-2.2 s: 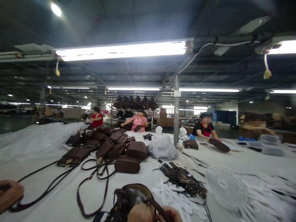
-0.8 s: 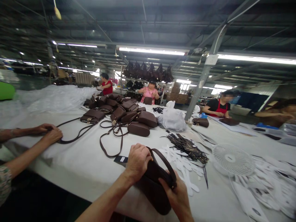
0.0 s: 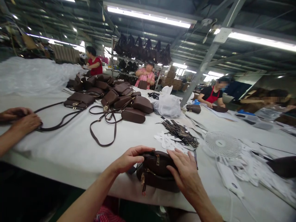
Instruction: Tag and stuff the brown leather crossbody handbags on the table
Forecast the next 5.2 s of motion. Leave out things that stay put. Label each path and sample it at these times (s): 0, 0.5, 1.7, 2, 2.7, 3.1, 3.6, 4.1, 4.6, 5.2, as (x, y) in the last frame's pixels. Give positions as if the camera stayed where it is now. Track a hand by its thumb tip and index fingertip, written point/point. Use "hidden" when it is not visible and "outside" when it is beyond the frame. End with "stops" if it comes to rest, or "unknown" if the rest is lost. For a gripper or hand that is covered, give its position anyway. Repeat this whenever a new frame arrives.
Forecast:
brown leather crossbody handbag: (158, 171) (157, 172) (160, 178) (161, 177) (171, 181) (176, 182) (174, 183) (178, 168) (177, 163) (184, 166)
left hand: (146, 161)/(152, 151) (140, 163)/(144, 158) (152, 168)/(154, 167) (150, 169)/(160, 172) (164, 179)/(174, 177) (169, 176)/(174, 179) (171, 179)/(171, 169) (178, 182)/(179, 166) (183, 181)/(183, 159) (183, 175)/(183, 158)
right hand: (173, 166)/(170, 152) (171, 166)/(166, 157) (163, 162)/(163, 163) (163, 164)/(164, 164) (174, 173)/(166, 167) (179, 175)/(174, 173) (180, 174)/(175, 171) (182, 179)/(174, 176) (186, 186)/(183, 185) (188, 179)/(182, 179)

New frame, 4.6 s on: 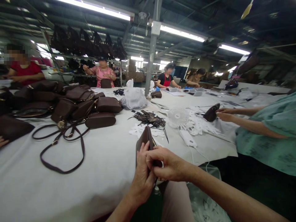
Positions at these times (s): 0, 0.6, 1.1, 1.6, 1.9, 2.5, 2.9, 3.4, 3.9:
brown leather crossbody handbag: (146, 151) (152, 151) (152, 147) (151, 147) (152, 145) (144, 149) (130, 153) (126, 155) (123, 157)
left hand: (154, 164)/(150, 145) (153, 159)/(151, 144) (149, 151)/(151, 143) (149, 148)/(149, 138) (151, 146)/(152, 137) (137, 150)/(145, 141) (138, 164)/(133, 146) (132, 163)/(133, 145) (122, 161)/(130, 145)
right hand: (157, 167)/(153, 168) (156, 160)/(152, 164) (158, 146)/(154, 141) (154, 141)/(150, 143) (156, 136)/(155, 140) (140, 145)/(146, 152) (129, 148)/(136, 154) (123, 149)/(132, 157) (125, 150)/(133, 158)

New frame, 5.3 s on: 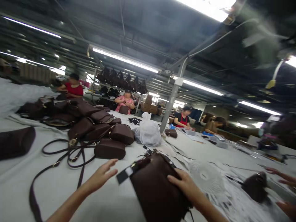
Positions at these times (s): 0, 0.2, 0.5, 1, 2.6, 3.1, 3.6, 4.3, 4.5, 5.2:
brown leather crossbody handbag: (160, 188) (174, 165) (189, 142) stops
brown leather crossbody handbag: (110, 149) (110, 149) (113, 153) (109, 181) (120, 201) (120, 201) (120, 201) (119, 212) (118, 214) (110, 220)
left hand: (116, 170)/(119, 161) (108, 155)/(111, 144) (111, 159)/(113, 150) (93, 219)/(108, 195) unknown

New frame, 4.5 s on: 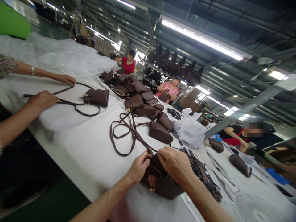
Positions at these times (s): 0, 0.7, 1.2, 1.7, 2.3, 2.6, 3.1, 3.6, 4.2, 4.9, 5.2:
black hang tag with string: (176, 191) (173, 189) (171, 188) (169, 185) (166, 182) (164, 180) (152, 178) (155, 138) (144, 145) (123, 149) (115, 150)
left hand: (151, 161)/(156, 154) (144, 154)/(146, 159) (149, 151)/(150, 155) (149, 150)/(150, 153) (150, 152)/(149, 152) (149, 152)/(148, 152) (147, 148)/(146, 151) (138, 147)/(138, 147) (139, 148)/(139, 148) (143, 155)/(142, 154) (112, 149)/(113, 150)
right hand: (160, 153)/(161, 159) (153, 156)/(150, 154) (152, 151)/(149, 155) (152, 151)/(151, 155) (152, 152)/(151, 157) (154, 151)/(151, 155) (159, 171)/(151, 159) (158, 145)/(157, 144) (145, 144)/(146, 148) unknown

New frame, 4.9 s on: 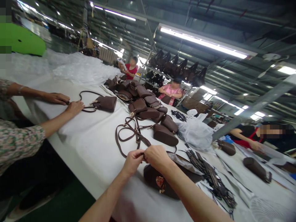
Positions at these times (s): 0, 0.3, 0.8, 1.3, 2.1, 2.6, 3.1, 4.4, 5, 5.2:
brown leather crossbody handbag: (166, 178) (169, 175) (184, 194) outside (212, 220) (192, 200) (182, 187) (180, 181) (175, 180) (177, 182)
black hang tag with string: (129, 151) (121, 153) (134, 165) stops
left hand: (148, 156)/(147, 156) (119, 151)/(119, 152) (166, 129)/(167, 137) (230, 159)/(220, 159) (199, 149)/(195, 141) (191, 119)/(186, 117) (182, 113)/(178, 112) (190, 132)/(183, 139) (173, 119)/(168, 125) (185, 129)/(183, 133)

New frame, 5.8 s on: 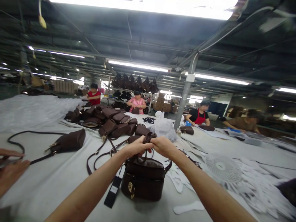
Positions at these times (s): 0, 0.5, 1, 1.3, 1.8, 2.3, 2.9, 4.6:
brown leather crossbody handbag: (143, 179) (144, 180) (147, 176) (149, 177) (147, 183) (139, 185) (133, 187) (139, 185)
white paper strip: hidden hidden hidden (199, 181) (200, 177) (161, 172) (149, 177) (149, 164)
left hand: (153, 147)/(149, 143) (153, 161)/(151, 156) (148, 155)/(142, 157) (148, 149)/(140, 154) (151, 152)/(143, 153) (148, 154)/(143, 153) (145, 157)/(146, 157) (143, 144)/(145, 150)
right hand: (151, 144)/(152, 149) (156, 144)/(153, 144) (194, 191)/(196, 191) (198, 181)/(197, 185) (203, 178)/(199, 179) (184, 174)/(159, 182) (141, 162)/(143, 160) (146, 143)/(148, 150)

